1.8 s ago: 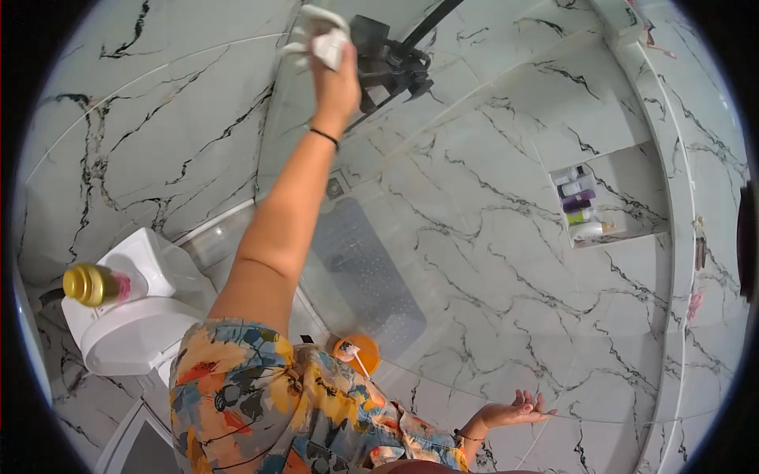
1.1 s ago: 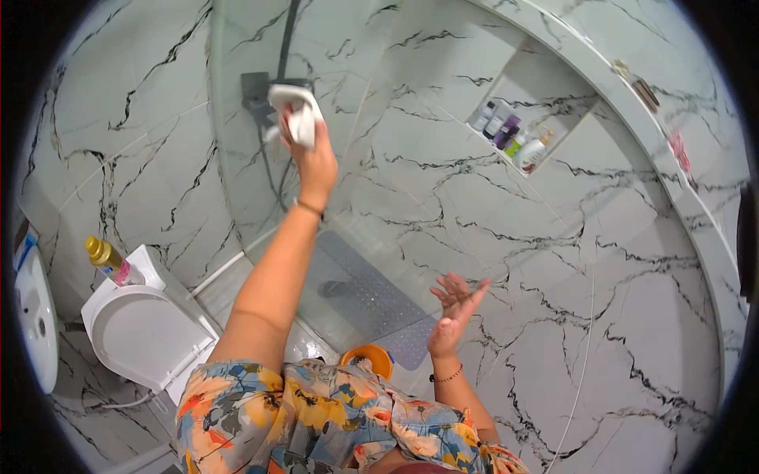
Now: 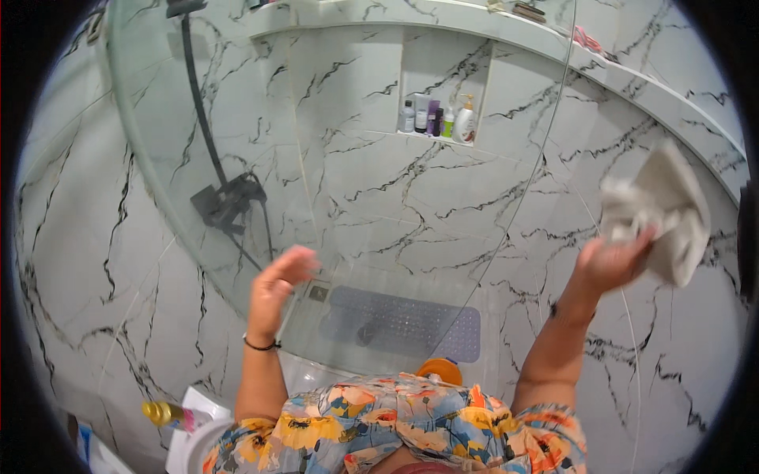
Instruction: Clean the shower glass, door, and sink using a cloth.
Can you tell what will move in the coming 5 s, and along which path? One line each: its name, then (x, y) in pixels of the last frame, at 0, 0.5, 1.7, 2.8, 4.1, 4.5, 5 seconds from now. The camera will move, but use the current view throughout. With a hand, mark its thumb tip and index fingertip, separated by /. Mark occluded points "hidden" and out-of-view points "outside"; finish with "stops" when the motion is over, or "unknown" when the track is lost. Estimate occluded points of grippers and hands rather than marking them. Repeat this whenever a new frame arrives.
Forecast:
white cleaning cloth: (658, 213) (292, 218) (470, 22) (545, 120) (342, 286) (349, 345) (322, 306)
left hand: (286, 289)/(300, 249) (264, 277)/(225, 245) (286, 278)/(237, 249) (283, 277)/(236, 248) (290, 311)/(269, 281) (343, 354)/(348, 348) (309, 302)/(317, 290)
right hand: (651, 228)/(656, 210) (309, 234)/(281, 227) (465, 60)/(433, 15) (546, 136)/(577, 104) (350, 301)/(338, 285) (351, 343)/(348, 331) (467, 318)/(478, 284)

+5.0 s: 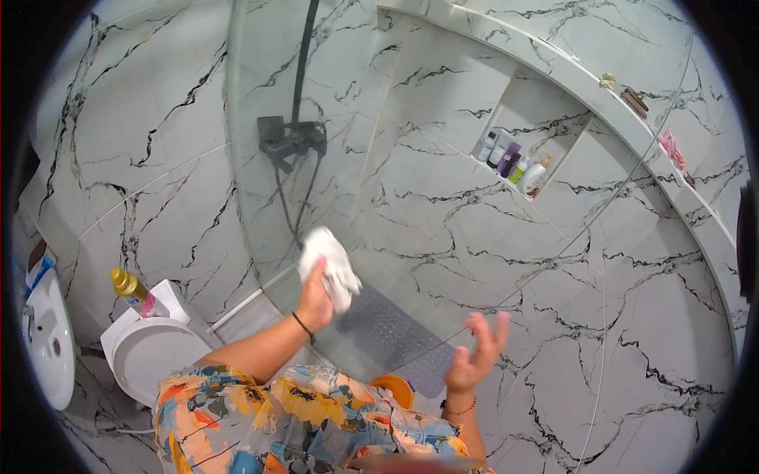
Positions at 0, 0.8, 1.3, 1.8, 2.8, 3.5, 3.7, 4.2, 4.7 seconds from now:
white cleaning cloth: (330, 268) (275, 81) (366, 126) (378, 200) (255, 151) (309, 93) (339, 114) outside outside
left hand: (321, 258)/(334, 252) (293, 90)/(280, 75) (393, 151)/(386, 105) (389, 219)/(399, 196) (264, 153)/(258, 149) (318, 105)/(314, 84) (341, 130)/(358, 113) (321, 10)/outside outside
right hand: (454, 346)/(480, 319) (480, 316)/(527, 290) (487, 317)/(533, 294) (482, 322)/(527, 294) (507, 320)/(537, 305) (508, 325)/(532, 313) (507, 328)/(531, 315) (505, 324)/(526, 312) (497, 321)/(516, 306)

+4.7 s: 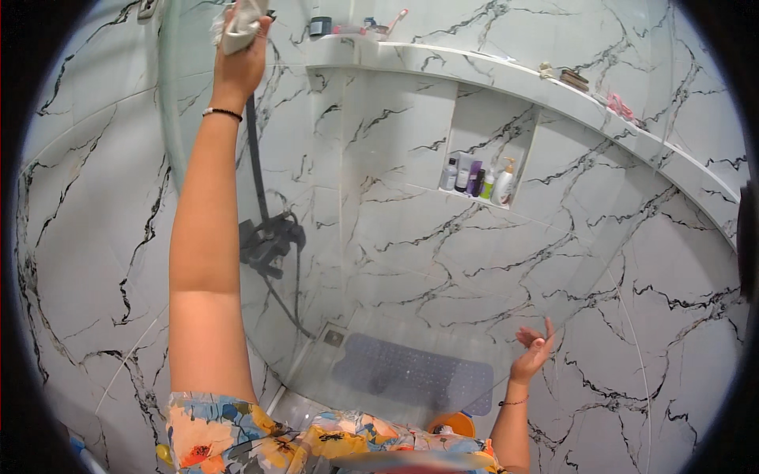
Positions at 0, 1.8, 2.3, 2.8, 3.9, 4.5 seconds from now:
white cleaning cloth: (242, 24) (635, 138) (532, 37) (252, 37) (430, 297) (243, 262)
left hand: (277, 32)/(271, 6) (623, 155)/(653, 152) (525, 62)/(541, 42) (284, 34)/(270, 22) (432, 311)/(446, 287) (245, 252)/(236, 246)
right hand: (542, 341)/(548, 318) (520, 341)/(508, 318) (522, 337)/(515, 314) (538, 339)/(538, 316) (531, 344)/(530, 329) (537, 349)/(536, 333)

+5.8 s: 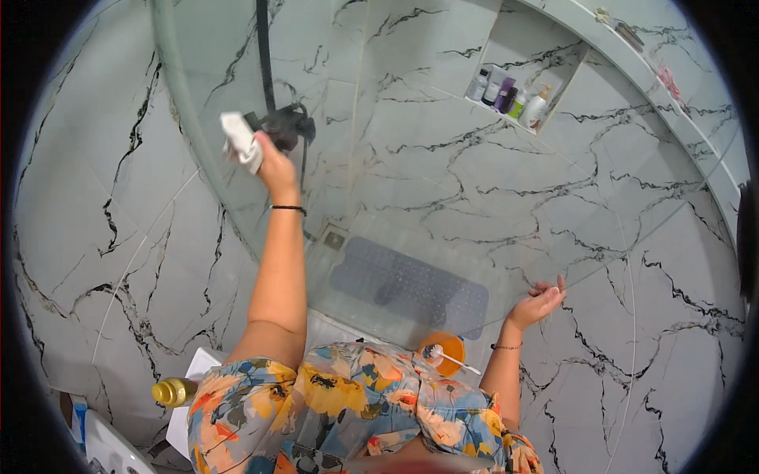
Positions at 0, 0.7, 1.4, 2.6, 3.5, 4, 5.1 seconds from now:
white cleaning cloth: (242, 141) (507, 324) (564, 237) (666, 115) (628, 169) (494, 297) (499, 258)
left hand: (259, 143)/(253, 133) (503, 355)/(510, 316) (466, 299)/(455, 251) (461, 295)/(446, 250) unknown
right hand: (557, 287)/(558, 274) (483, 350)/(530, 317) (554, 252)/(592, 218) (666, 132)/(649, 106) (618, 192)/(607, 173) (488, 303)/(486, 290) (491, 269)/(502, 247)

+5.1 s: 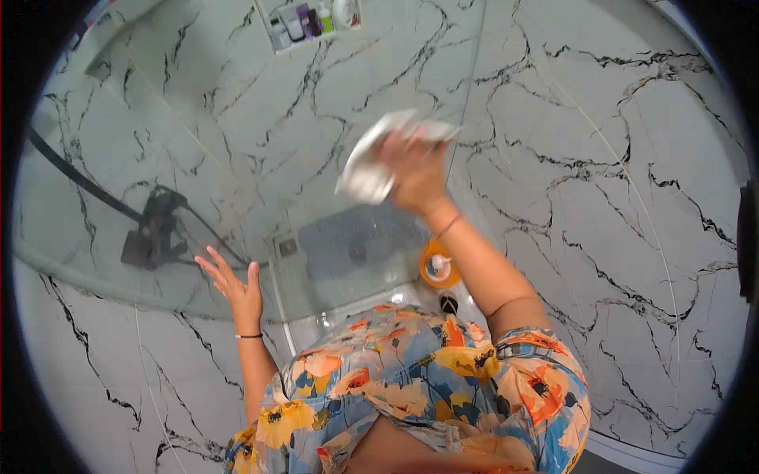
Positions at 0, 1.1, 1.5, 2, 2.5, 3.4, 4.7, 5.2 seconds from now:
white cleaning cloth: (385, 156) (334, 207) (314, 214) (292, 227) (282, 229) (311, 191) (347, 292) (323, 215)
white toilet lid with seat: (331, 453) (331, 453) (327, 451) (360, 427) (392, 432) (311, 423) stops
left hand: (252, 261)/(210, 246) (278, 430)/(257, 431) (297, 463)/(281, 467) (388, 449)/(354, 438) (438, 401)/(421, 388) (431, 363)/(421, 361) (364, 402)/(364, 393) (338, 361)/(335, 355)
right hand: (389, 171)/(376, 146) (346, 215)/(313, 216) (332, 218)/(296, 224) (309, 232)/(272, 241) (303, 237)/(270, 251) (312, 165)/(283, 161) (351, 283)/(344, 288) (329, 233)/(325, 210)

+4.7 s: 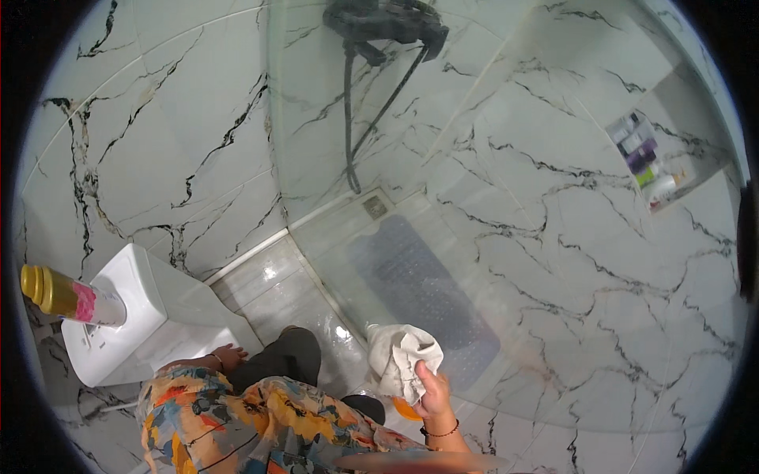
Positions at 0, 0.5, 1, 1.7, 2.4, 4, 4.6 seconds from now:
white cleaning cloth: (402, 359) (584, 357) (381, 255) (373, 262) (314, 77) (291, 182) (293, 148)
left hand: (232, 369)/(243, 364) (276, 337)/(282, 328) (338, 350)/(346, 328) (321, 329)/(326, 307) (311, 78)/(310, 65) (349, 198)/(337, 183) (304, 160)/(306, 157)
right hand: (420, 364)/(403, 350) (562, 377)/(584, 352) (381, 266)/(373, 244) (362, 279)/(359, 264) (528, 436)/(580, 425) (578, 419)/(602, 428) (568, 421)/(595, 429)

